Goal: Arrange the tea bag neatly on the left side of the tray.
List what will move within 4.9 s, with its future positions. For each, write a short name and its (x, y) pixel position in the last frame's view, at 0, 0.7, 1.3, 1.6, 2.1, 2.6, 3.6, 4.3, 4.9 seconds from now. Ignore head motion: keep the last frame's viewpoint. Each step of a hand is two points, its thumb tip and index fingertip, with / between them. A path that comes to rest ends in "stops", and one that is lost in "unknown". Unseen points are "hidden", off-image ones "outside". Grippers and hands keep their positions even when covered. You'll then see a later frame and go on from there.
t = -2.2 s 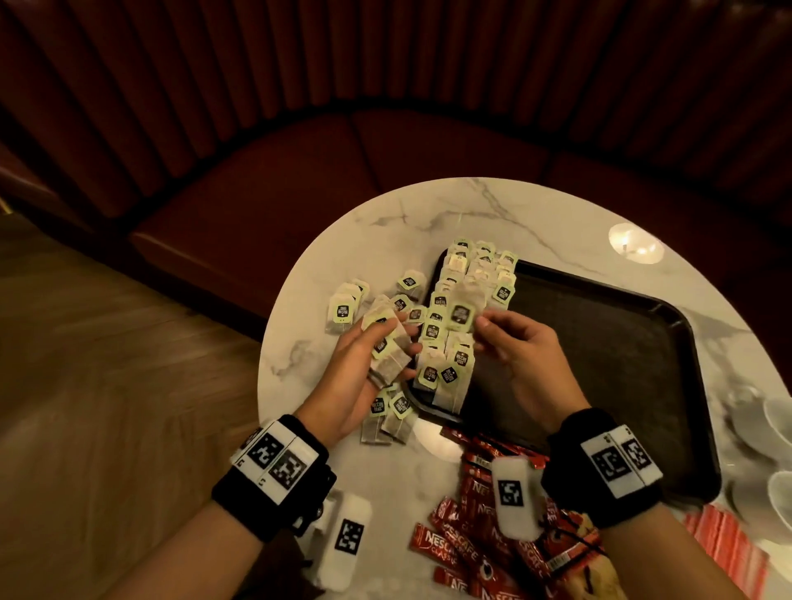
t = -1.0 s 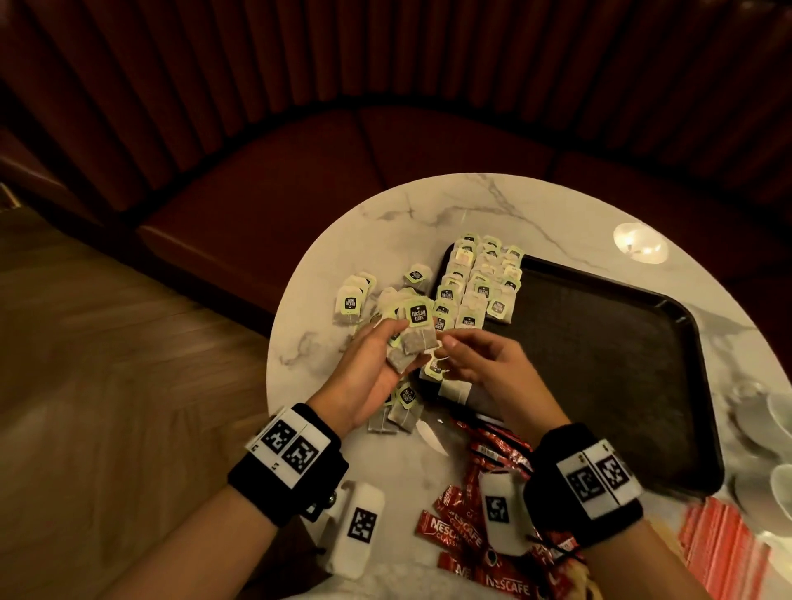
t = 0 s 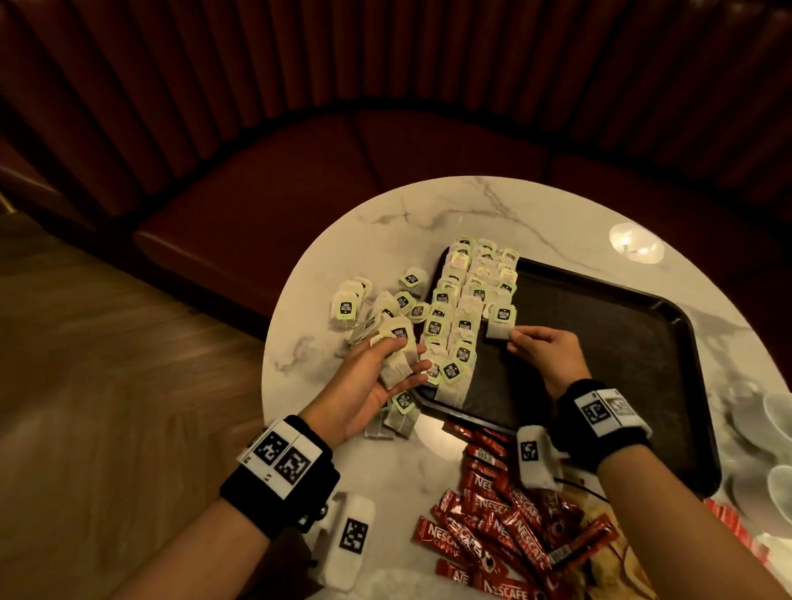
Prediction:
green-tagged tea bag: hidden (412, 329) (444, 316) (442, 327) (510, 313) (488, 335) (495, 331) hidden hidden
green-tagged tea bag: hidden hidden hidden (395, 332) (401, 355) (394, 359) (442, 335) (492, 354) (492, 354)
left hand: (405, 340)/(413, 332) (401, 322)/(418, 317) (406, 314)/(423, 310) (436, 324)/(434, 328) (427, 325)/(427, 323) (395, 337)/(407, 340) (437, 332)/(438, 326) (360, 358)/(369, 348) (372, 378)/(354, 357)
right hand: (513, 337)/(509, 331) (504, 321)/(494, 308) (458, 339)/(454, 329) (458, 353)/(455, 336) (519, 334)/(514, 324) (495, 343)/(492, 345) (456, 354)/(453, 347) (512, 355)/(510, 352) (401, 410)/(392, 379)

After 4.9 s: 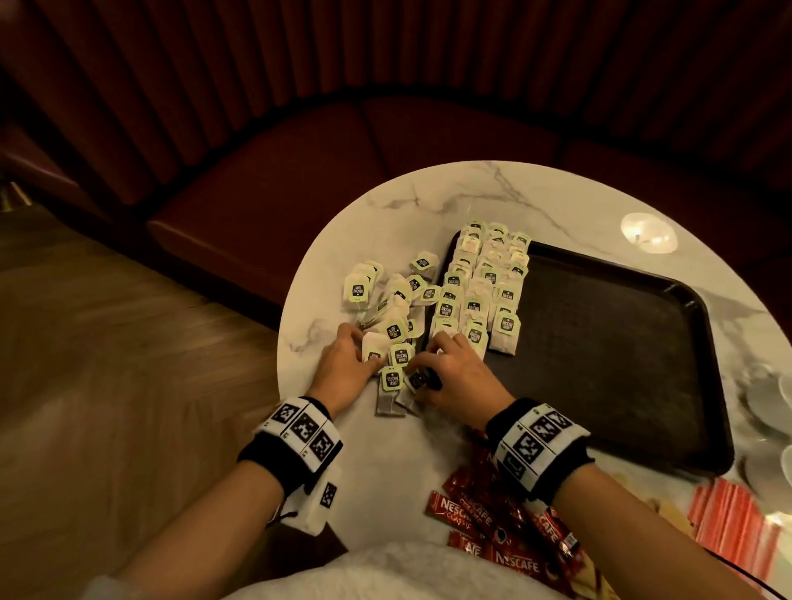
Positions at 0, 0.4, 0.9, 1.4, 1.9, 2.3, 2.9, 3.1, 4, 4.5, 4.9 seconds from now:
green-tagged tea bag: (412, 390) (411, 404) (411, 415) (405, 427) (407, 429) (400, 423) (424, 364) (432, 339) (511, 311) (507, 351) (499, 348)
green-tagged tea bag: (390, 390) (390, 390) (390, 390) (390, 390) (385, 421) (390, 414) (407, 358) (410, 336) (404, 316) (407, 333) (407, 334)
green-tagged tea bag: (401, 355) (401, 355) (397, 361) (379, 348) (379, 358) (378, 366) (377, 381) (385, 364) (386, 350) (385, 364) (383, 364)
green-tagged tea bag: (374, 348) (367, 345) (379, 355) (361, 349) (347, 348) (377, 403) hidden hidden hidden hidden hidden
left hand: (385, 359)/(367, 339) (374, 350)/(377, 339) (397, 373)/(390, 352) (380, 360)/(379, 354) (359, 356)/(362, 347) (389, 419)/(384, 400) (413, 355)/(411, 339) (418, 329)/(419, 321) (405, 305)/(404, 298) (403, 323)/(405, 309) (402, 325)/(403, 315)
right hand: (414, 390)/(405, 360) (414, 395)/(411, 380) (409, 412)/(405, 380) (406, 430)/(418, 396) (415, 432)/(411, 394) (405, 423)/(404, 386) (424, 372)/(420, 346) (432, 348)/(436, 312) (515, 330)/(516, 321) (512, 356)/(516, 349) (508, 354)/(513, 336)

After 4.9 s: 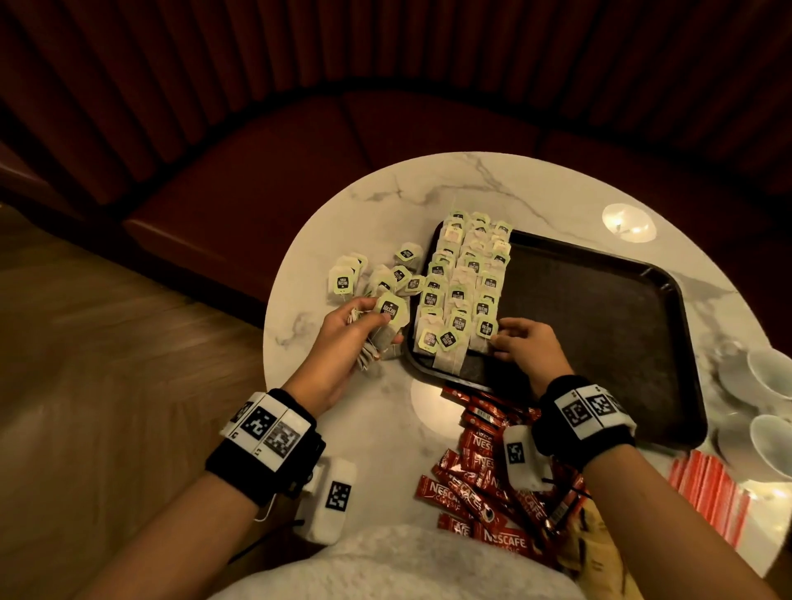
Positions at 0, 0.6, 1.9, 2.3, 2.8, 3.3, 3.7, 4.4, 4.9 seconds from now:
green-tagged tea bag: (389, 317) (426, 309) (480, 346) hidden hidden hidden hidden hidden hidden
green-tagged tea bag: (369, 353) (395, 350) (390, 354) (412, 347) (445, 318) (464, 328) (483, 357) (475, 363) (475, 363)
green-tagged tea bag: hidden hidden hidden hidden (403, 339) (399, 335) (396, 331) (413, 333) (457, 301)
left hand: (386, 313)/(387, 303) (421, 305)/(419, 303) (397, 323)/(409, 314) (434, 312)/(449, 309) (439, 315)/(439, 306) (457, 328)/(461, 314) (435, 327)/(435, 316) (426, 297)/(456, 291) (444, 311)/(444, 288)
right hand: (492, 340)/(497, 323) (452, 309)/(437, 312) (492, 354)/(494, 344) (437, 344)/(427, 343) (463, 334)/(461, 323) (490, 338)/(484, 324) (493, 365)/(493, 366) (461, 334)/(452, 328) (472, 320)/(470, 313)

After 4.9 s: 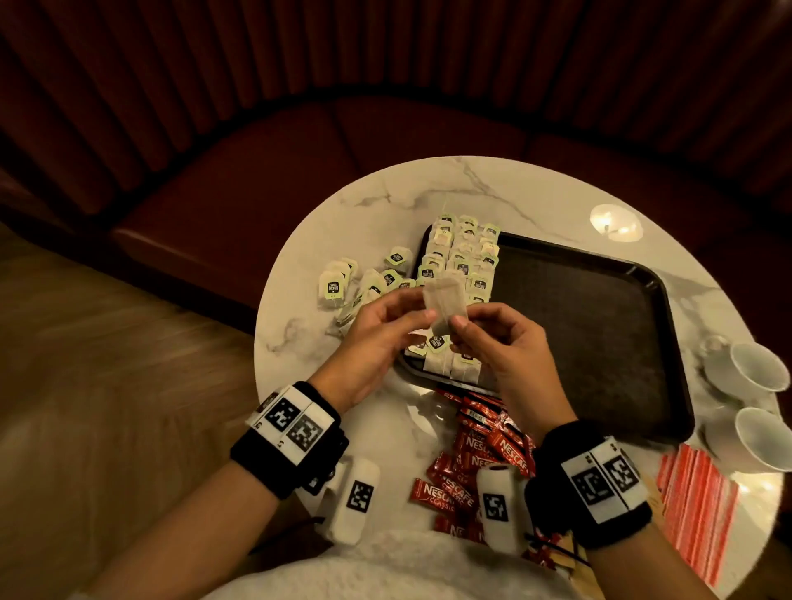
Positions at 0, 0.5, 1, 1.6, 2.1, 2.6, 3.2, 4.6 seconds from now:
green-tagged tea bag: (445, 303) (445, 296) (455, 301) (531, 249) (508, 247) stops
large bunch of tea bags: (351, 292) (351, 292) (351, 292) (351, 292) (351, 292) (353, 300) (348, 301) (417, 315)
left hand: (433, 313)/(433, 291) (429, 295)/(433, 294) (437, 301)/(441, 295) (401, 300)/(403, 294) (326, 289)/(329, 278) (350, 290)/(327, 258) (344, 298)/(337, 286) (436, 315)/(439, 293)
right hand: (461, 321)/(458, 315) (457, 320)/(463, 304) (473, 309)/(465, 304) (539, 257)/(537, 256) (515, 256)/(515, 256) (365, 300)/(377, 269) (358, 316)/(355, 302) (413, 306)/(408, 302)

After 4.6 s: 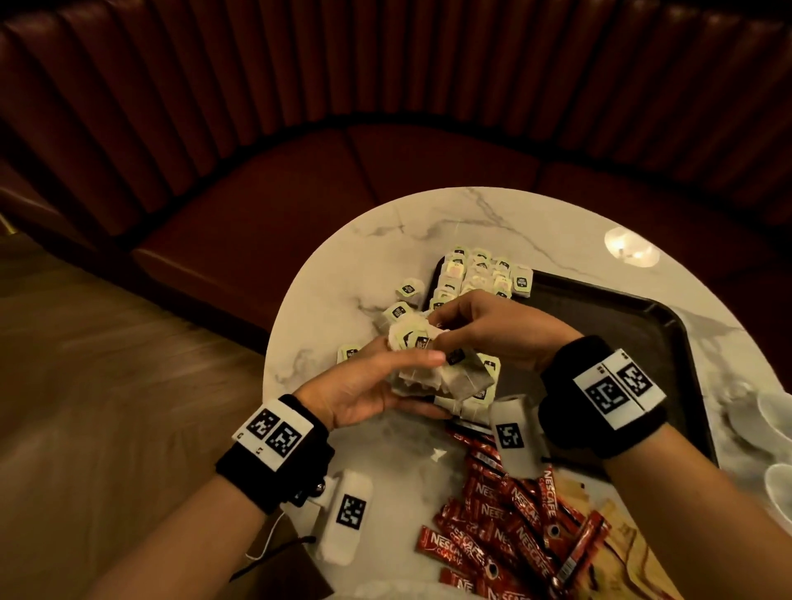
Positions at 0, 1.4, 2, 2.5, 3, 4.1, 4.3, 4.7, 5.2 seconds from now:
large bunch of tea bags: (427, 356) (399, 316) (398, 337) (405, 336) (409, 332) (393, 325) (396, 330) (397, 334) (404, 325)
green-tagged tea bag: hidden (481, 305) (533, 290) (522, 284) (525, 275) hidden hidden hidden hidden
green-tagged tea bag: hidden (433, 308) (429, 332) (436, 331) (444, 325) (529, 289) (530, 295) (520, 294) (522, 288)
green-tagged tea bag: hidden (405, 321) (406, 339) (414, 336) (423, 332) (414, 327) (415, 333) (415, 336) (424, 331)
left hand: (447, 362)/(450, 336) (430, 334)/(425, 306) (424, 356)/(418, 328) (430, 358)/(425, 331) (440, 348)/(434, 324) (427, 339)/(418, 315) (430, 347)/(420, 322) (430, 351)/(422, 327) (439, 343)/(428, 320)
right hand: (424, 349)/(418, 344) (485, 338)/(478, 318) (535, 301)/(537, 299) (528, 293)/(534, 291) (459, 336)/(454, 324) (537, 307)/(536, 301) (538, 308)/(539, 304) (529, 313)/(529, 305) (462, 323)/(454, 317)

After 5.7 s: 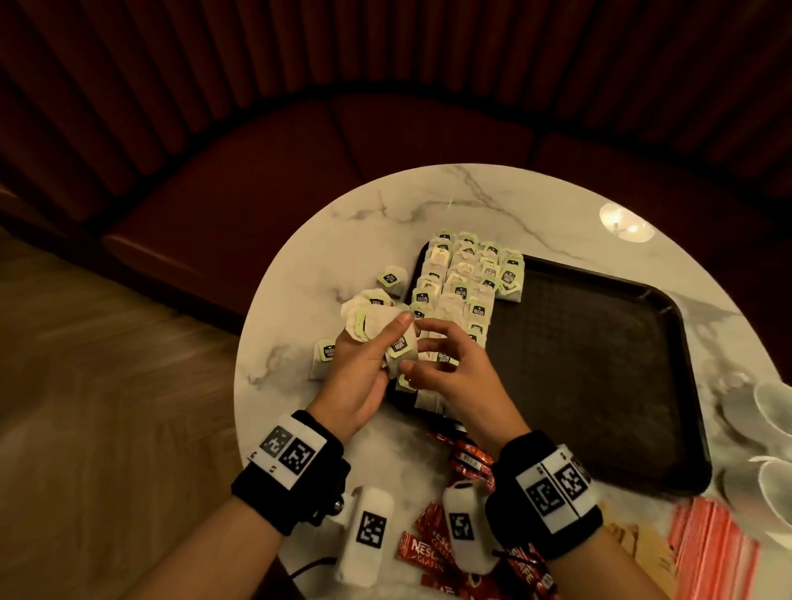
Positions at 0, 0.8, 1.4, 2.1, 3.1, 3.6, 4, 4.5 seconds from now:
large bunch of tea bags: (376, 327) (370, 315) (369, 330) (370, 327) (368, 307) (388, 333) (392, 334) (399, 331)
green-tagged tea bag: (400, 349) (449, 319) (510, 292) (505, 290) (505, 290) (505, 290) hidden hidden
white tea bag: hidden hidden hidden hidden (426, 321) (522, 298) (507, 306) (508, 310)
left hand: (409, 318)/(407, 305) (401, 310)/(398, 293) (392, 327)/(393, 315) (395, 325)/(396, 316) (411, 320)/(402, 289) (414, 328)/(409, 320) (410, 324)/(412, 320) (421, 319)/(428, 310)
right hand: (402, 365)/(412, 323) (468, 333)/(459, 319) (513, 308)/(516, 305) (524, 296)/(528, 283) (439, 343)/(436, 335) (530, 307)/(527, 305) (515, 311)/(524, 306) (427, 350)/(421, 324)

